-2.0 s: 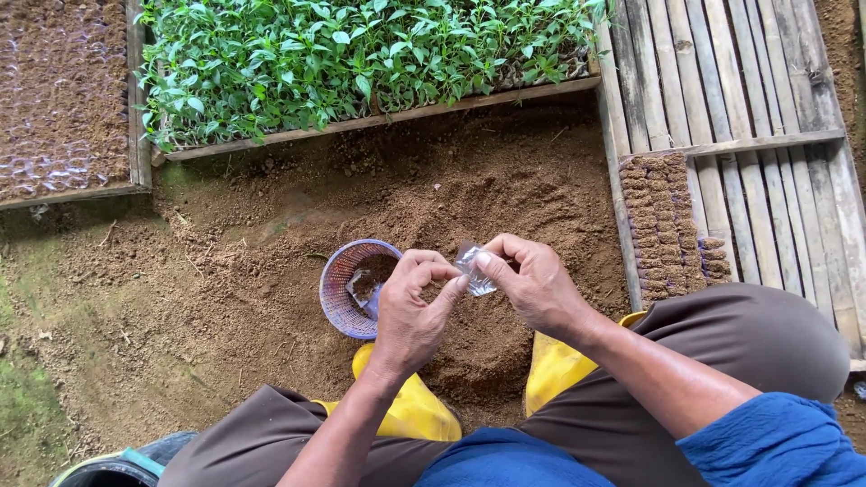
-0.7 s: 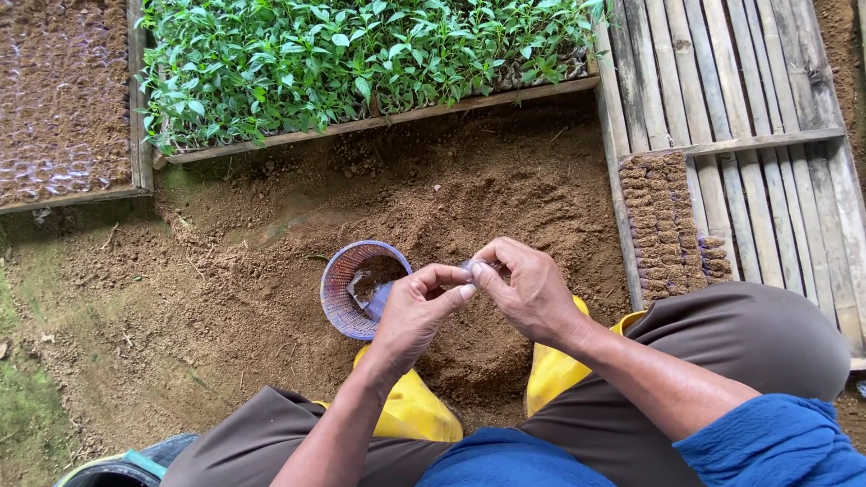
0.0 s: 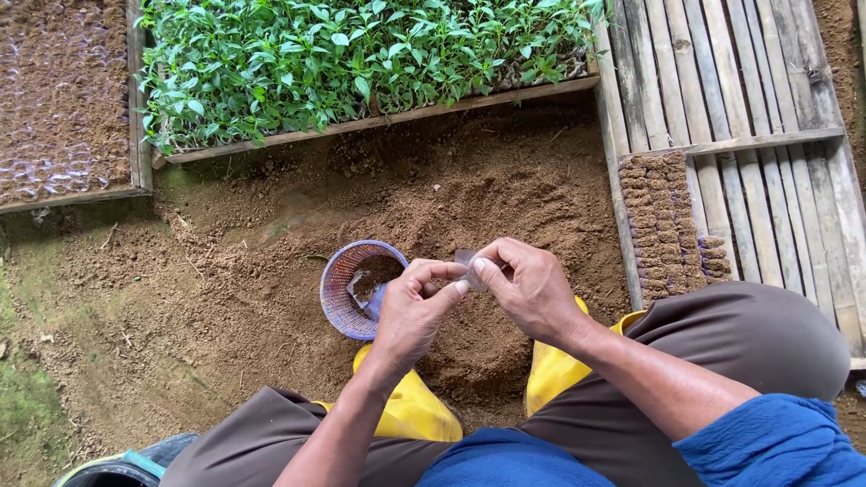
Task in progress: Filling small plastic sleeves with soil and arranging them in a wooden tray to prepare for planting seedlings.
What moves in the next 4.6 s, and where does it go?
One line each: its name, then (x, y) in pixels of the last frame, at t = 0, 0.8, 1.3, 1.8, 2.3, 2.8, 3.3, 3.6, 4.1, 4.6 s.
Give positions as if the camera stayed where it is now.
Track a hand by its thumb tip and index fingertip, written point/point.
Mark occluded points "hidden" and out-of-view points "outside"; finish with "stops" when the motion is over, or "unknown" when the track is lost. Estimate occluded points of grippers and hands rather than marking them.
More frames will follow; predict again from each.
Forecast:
small clear plastic sleeve: (468, 269) (473, 274) (470, 268) (465, 272) (390, 258) (390, 247) (398, 263) (426, 281) (434, 285) (437, 285)
left hand: (465, 285)/(462, 269) (466, 292)/(470, 257) (455, 285)/(460, 254) (452, 292)/(456, 258) (386, 288)/(384, 256) (389, 281)/(388, 247) (407, 292)/(408, 263) (429, 316)/(433, 287) (439, 315)/(441, 290) (436, 316)/(442, 289)
right hand: (476, 259)/(475, 273) (480, 257)/(477, 265) (481, 258)/(477, 262) (474, 261)/(468, 268) (454, 295)/(445, 272) (440, 340)/(435, 333) (439, 241)/(435, 262) (455, 185)/(452, 225) (425, 207)/(435, 253) (421, 216)/(433, 261)

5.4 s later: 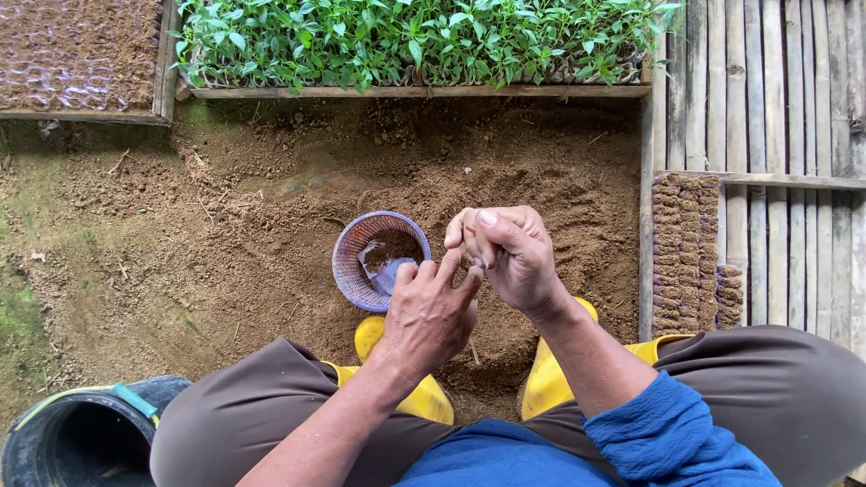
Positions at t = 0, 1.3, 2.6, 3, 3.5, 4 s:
small clear plastic sleeve: (472, 269) (454, 253) (447, 248) (442, 240) (441, 239) (471, 262)
left hand: (468, 302)/(474, 275) (452, 295)/(457, 265) (466, 266)/(462, 230) (463, 259)/(452, 228) (459, 257)/(450, 222) (480, 281)/(481, 246)
right hand: (482, 214)/(492, 265) (489, 251)/(450, 240) (450, 257)/(436, 235) (487, 287)/(497, 279) (481, 274)/(477, 280) (546, 152)/(550, 209)

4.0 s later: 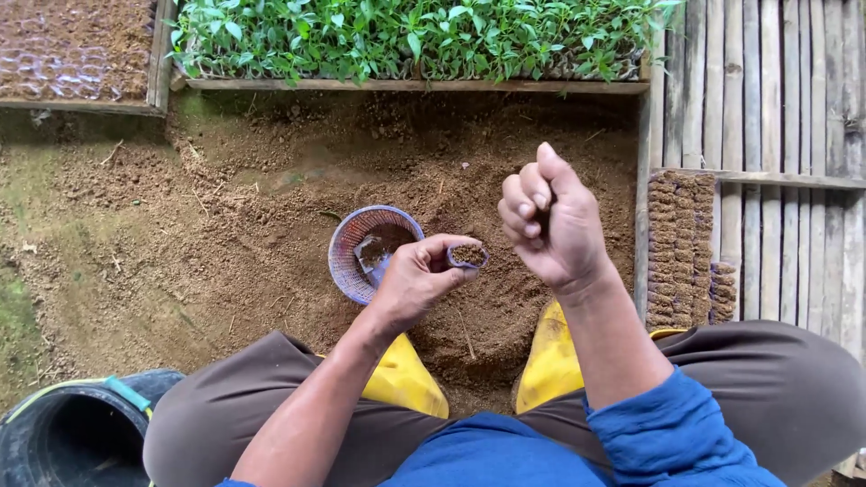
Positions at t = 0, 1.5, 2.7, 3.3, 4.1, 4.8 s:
small clear plastic sleeve: (467, 256) (476, 272) (440, 246) (437, 242) (439, 243) (454, 252)
left hand: (475, 275)/(477, 239) (491, 294)/(492, 264) (459, 264)/(456, 230) (454, 261)/(451, 226) (452, 263)/(449, 229) (468, 275)/(468, 239)
right hand: (543, 145)/(546, 202) (504, 181)/(501, 249) (471, 245)/(423, 227) (497, 222)/(470, 188) (506, 199)/(484, 197) (463, 231)/(440, 187)

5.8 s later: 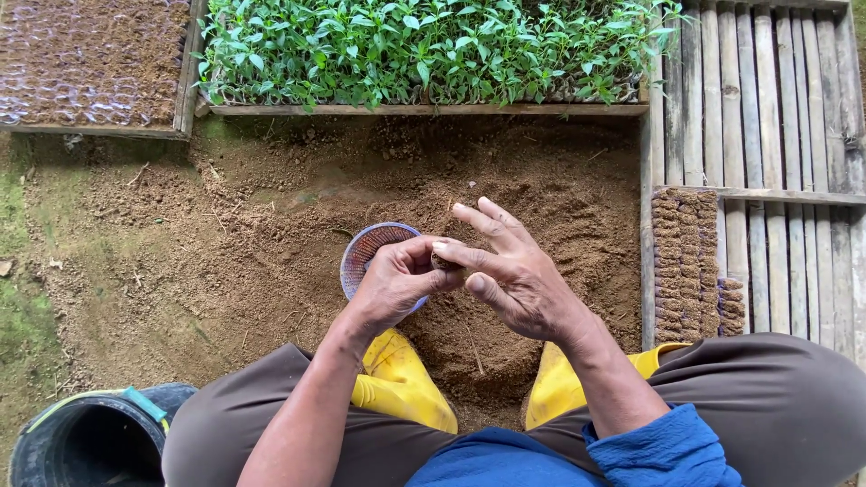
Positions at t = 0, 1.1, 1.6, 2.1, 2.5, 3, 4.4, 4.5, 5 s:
small clear plastic sleeve: (448, 260) (459, 271) (452, 279) (785, 209) (764, 279) (715, 265) (731, 281) stops
left hand: (463, 275)/(463, 246) (452, 296)/(455, 219) (452, 309)/(462, 232) (466, 294)/(463, 240) (397, 297)/(409, 256) (406, 269)/(412, 268) (446, 262)/(436, 222) (437, 238)/(434, 220) (387, 277)/(383, 290)
right hand: (468, 283)/(437, 246) (461, 288)/(463, 260) (462, 292)/(471, 279) (790, 221)/(797, 197) (766, 283)/(766, 282) (722, 271)/(717, 259) (766, 246)/(769, 262) (768, 251)/(776, 210) (630, 280)/(615, 221)

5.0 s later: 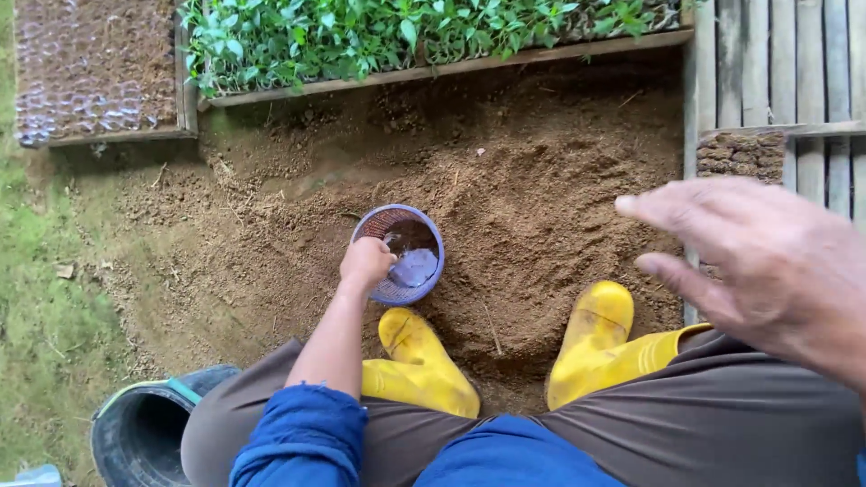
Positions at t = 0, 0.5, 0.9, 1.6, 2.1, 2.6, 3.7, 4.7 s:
small clear plastic sleeve: hidden hidden (406, 261) (400, 247) (484, 246) (496, 240) (489, 268) (483, 265)
left hand: (398, 257)/(393, 271) (409, 273)/(395, 277) (387, 263)/(402, 260) (394, 234)/(398, 249) (466, 236)/(467, 255) (477, 246)/(481, 240) (491, 251)/(491, 251) (476, 239)/(476, 265)
right hand: (640, 269)/(620, 197) (640, 251)/(621, 201) (651, 245)/(639, 195) (631, 238)/(621, 189) (498, 277)/(508, 231) (504, 256)/(503, 266) (494, 260)/(492, 255) (504, 263)/(495, 237)

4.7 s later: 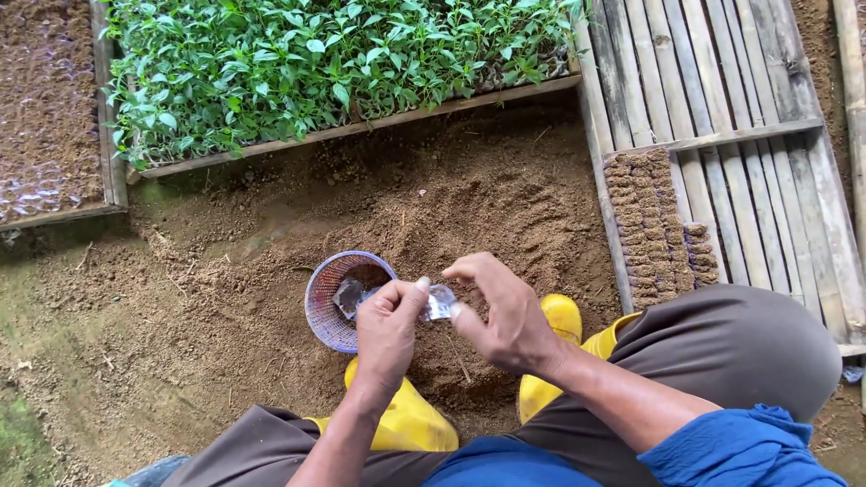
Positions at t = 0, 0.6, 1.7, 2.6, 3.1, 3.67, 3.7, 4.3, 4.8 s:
small clear plastic sleeve: (437, 302) (442, 283) (451, 285) (418, 273) (345, 267) (353, 262) (354, 264) (396, 285) (412, 287)
left hand: (428, 278)/(431, 302) (404, 273)/(427, 275) (393, 267)/(421, 286) (410, 286)/(409, 265) (356, 284)/(350, 272) (363, 291)/(349, 266) (364, 292)/(349, 267) (408, 309)/(401, 289) (425, 322)/(419, 294)
right hand: (455, 297)/(444, 274) (455, 283)/(455, 291) (460, 269)/(457, 287) (452, 238)/(444, 235) (428, 247)/(430, 221) (427, 272)/(423, 271) (424, 276)/(425, 276) (445, 206)/(423, 221) (420, 203)/(415, 247)

